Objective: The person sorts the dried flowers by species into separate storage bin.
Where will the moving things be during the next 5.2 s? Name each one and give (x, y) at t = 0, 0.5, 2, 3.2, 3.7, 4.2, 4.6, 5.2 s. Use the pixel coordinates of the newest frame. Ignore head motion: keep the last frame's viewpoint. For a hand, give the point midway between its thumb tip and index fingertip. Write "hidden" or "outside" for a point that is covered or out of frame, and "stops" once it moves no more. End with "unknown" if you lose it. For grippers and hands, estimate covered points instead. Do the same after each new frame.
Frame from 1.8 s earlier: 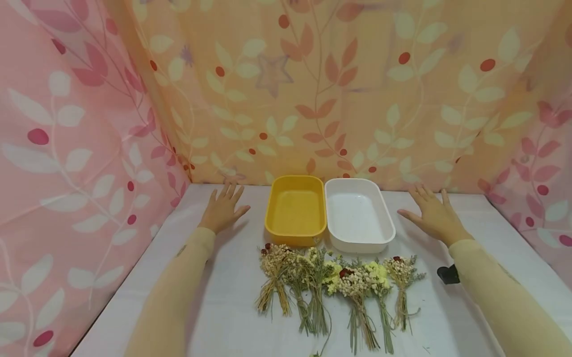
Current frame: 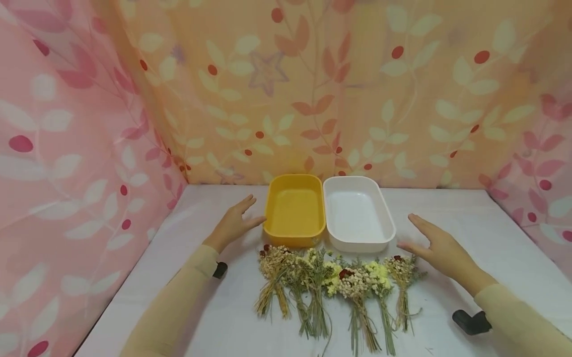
dried bouquet with red flower and cream buds: (402, 282) (402, 282) (402, 282) (402, 281) (401, 281) (406, 278) (406, 277) (410, 272)
left hand: (260, 207) (259, 209) (259, 218) stops
right hand: (405, 230) (413, 241) (412, 284) (401, 295) (399, 298) (403, 294) (404, 290) (407, 286)

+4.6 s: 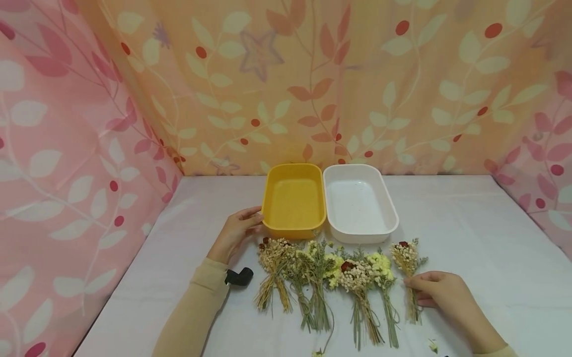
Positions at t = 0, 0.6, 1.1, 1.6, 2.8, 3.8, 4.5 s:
dried bouquet with red flower and cream buds: (409, 269) (413, 264) (418, 258) (415, 245) (383, 209) (363, 190) (354, 187)
right hand: (407, 282) (410, 278) (416, 272) (413, 258) (382, 223) (362, 200) (355, 194)

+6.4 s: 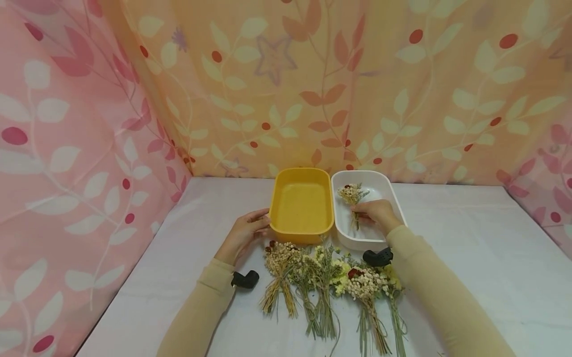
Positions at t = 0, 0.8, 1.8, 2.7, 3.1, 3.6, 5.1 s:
right hand: (353, 208) (352, 211) (351, 218) (355, 211) (358, 211) (362, 216) (390, 260)

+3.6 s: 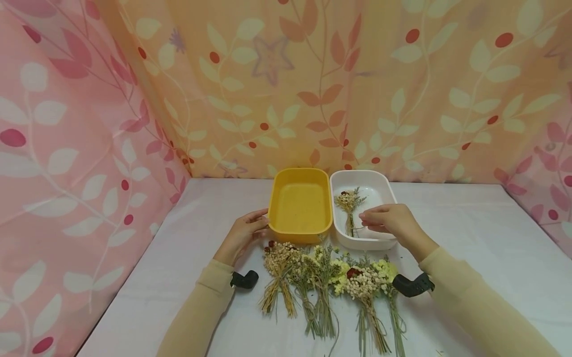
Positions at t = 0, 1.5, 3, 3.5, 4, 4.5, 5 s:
dried yellow flower bouquet with green stems: (390, 295) (390, 295) (390, 295) (388, 293) (388, 292) (389, 293) (400, 285)
right hand: (360, 215) (389, 259) (397, 302) (392, 301) (389, 299) (390, 299) (399, 293)

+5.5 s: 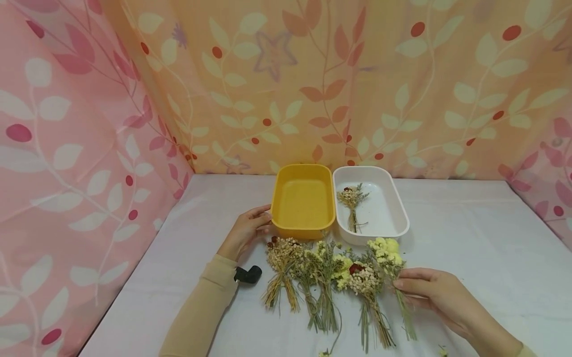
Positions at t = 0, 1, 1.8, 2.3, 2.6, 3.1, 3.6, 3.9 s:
dried yellow flower bouquet with green stems: (393, 274) (359, 258) (350, 214) (333, 203) (324, 196) (308, 193) (298, 191) (296, 193)
right hand: (396, 282) (362, 264) (350, 221) (332, 208) (325, 198) (308, 194) (299, 191) (296, 192)

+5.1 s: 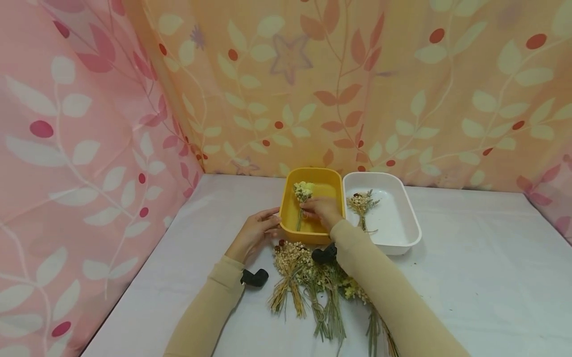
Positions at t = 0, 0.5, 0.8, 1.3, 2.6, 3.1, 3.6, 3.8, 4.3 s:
right hand: (301, 203) (301, 207) (301, 208) (302, 209) (302, 212) (302, 203) (318, 210) (326, 217) (352, 237)

